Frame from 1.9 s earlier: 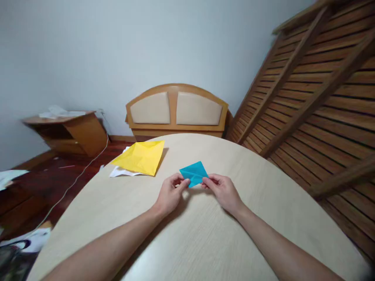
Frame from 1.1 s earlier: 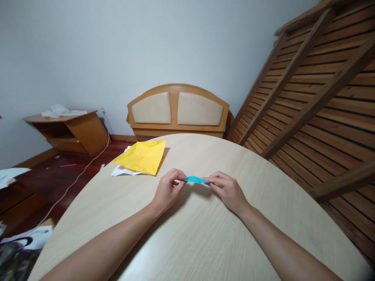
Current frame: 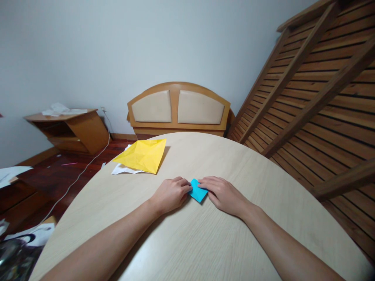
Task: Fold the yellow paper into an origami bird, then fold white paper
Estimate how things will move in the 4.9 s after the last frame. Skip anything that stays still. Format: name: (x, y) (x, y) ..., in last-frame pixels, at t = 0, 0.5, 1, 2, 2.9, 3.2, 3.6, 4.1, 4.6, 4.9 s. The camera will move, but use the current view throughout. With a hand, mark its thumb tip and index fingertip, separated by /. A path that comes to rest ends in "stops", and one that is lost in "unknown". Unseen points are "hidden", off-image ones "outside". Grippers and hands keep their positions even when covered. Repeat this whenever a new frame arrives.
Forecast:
left hand: (186, 192)/(190, 193) (189, 196)/(189, 196) (190, 190)/(191, 191) (192, 191)/(195, 188) (191, 188)/(194, 185) (192, 189)/(193, 187) (191, 188)/(191, 186) (191, 188)/(189, 187) stops
right hand: (208, 191)/(195, 187) (207, 196)/(199, 194) (202, 191)/(199, 193) (203, 187)/(197, 188) stops

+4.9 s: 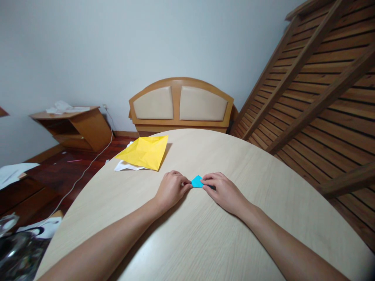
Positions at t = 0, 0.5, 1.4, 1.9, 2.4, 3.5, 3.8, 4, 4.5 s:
left hand: (193, 185)/(192, 186) (192, 185)/(195, 179) (195, 187)/(194, 186) (194, 189)/(194, 184) (196, 194)/(197, 189) (196, 198)/(198, 191) (196, 198)/(198, 190) (195, 198)/(198, 189) (190, 193)/(190, 193)
right hand: (203, 186)/(197, 185) (203, 187)/(195, 185) (203, 186)/(196, 186) (202, 192)/(194, 185) (203, 195)/(196, 187) (213, 188)/(203, 186) (217, 181)/(209, 181) (210, 186)/(201, 181) (208, 188)/(199, 185)

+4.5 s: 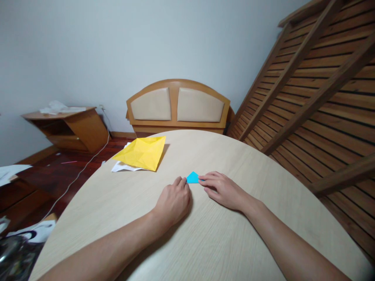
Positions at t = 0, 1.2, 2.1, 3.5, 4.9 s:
left hand: (188, 193)/(188, 193) (193, 188)/(199, 187) (193, 186)/(194, 187) (195, 182)/(195, 175) (201, 187)/(195, 172)
right hand: (205, 188)/(196, 185) (203, 187)/(196, 182) (201, 188)/(195, 180) (200, 176)/(199, 175) (199, 182)/(201, 168)

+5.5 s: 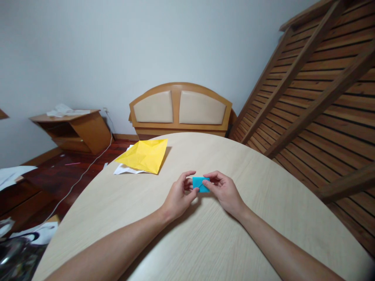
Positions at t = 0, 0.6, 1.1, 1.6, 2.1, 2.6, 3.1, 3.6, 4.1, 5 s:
left hand: (199, 189)/(196, 173) (198, 187)/(204, 184) (196, 187)/(200, 188) (195, 190)/(202, 184) (196, 189)/(201, 189) (195, 188)/(200, 186) (197, 184)/(196, 182) stops

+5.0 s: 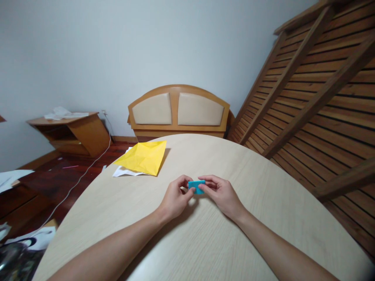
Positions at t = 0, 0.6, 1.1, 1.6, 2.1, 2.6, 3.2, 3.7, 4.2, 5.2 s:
left hand: (199, 189)/(195, 185) (199, 183)/(190, 181) (199, 184)/(190, 182) (200, 187)/(194, 185) (198, 193)/(196, 190) (198, 187)/(201, 187) (197, 187)/(201, 188) (195, 183)/(198, 184) (189, 177)/(190, 177) (197, 188)/(201, 182)
right hand: (198, 186)/(196, 179) (198, 184)/(195, 180) (196, 188)/(196, 180) (197, 185)/(197, 182) (200, 183)/(198, 180) (199, 185)/(197, 186) (201, 186)/(200, 187) (201, 185)/(200, 188) (201, 184)/(200, 186) (201, 183)/(200, 184)

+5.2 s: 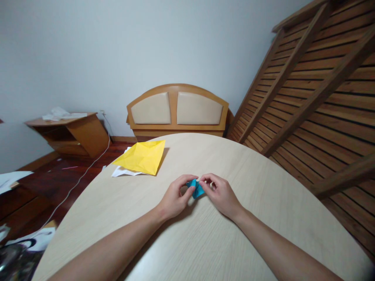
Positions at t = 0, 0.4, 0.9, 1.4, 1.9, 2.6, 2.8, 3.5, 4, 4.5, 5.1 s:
teal origami paper: (196, 188) (196, 187) (198, 190) (197, 187) (195, 175) (199, 183) stops
left hand: (195, 186)/(199, 180) (192, 179)/(192, 180) (195, 187)/(197, 181) (192, 182)/(194, 181) (184, 174)/(185, 174) (189, 182)/(193, 182) (189, 181)/(191, 181) (189, 186)/(197, 184) (188, 187)/(199, 182) (190, 187)/(200, 183) (188, 188)/(197, 184)
right hand: (200, 182)/(198, 183) (199, 182)/(198, 184) (201, 181)/(199, 183) (200, 180)/(199, 182) (211, 169)/(210, 171) (195, 191)/(196, 177) (196, 189)/(196, 179) (198, 186)/(197, 181) (198, 187)/(198, 182) (199, 188)/(196, 182) (199, 187)/(193, 183)

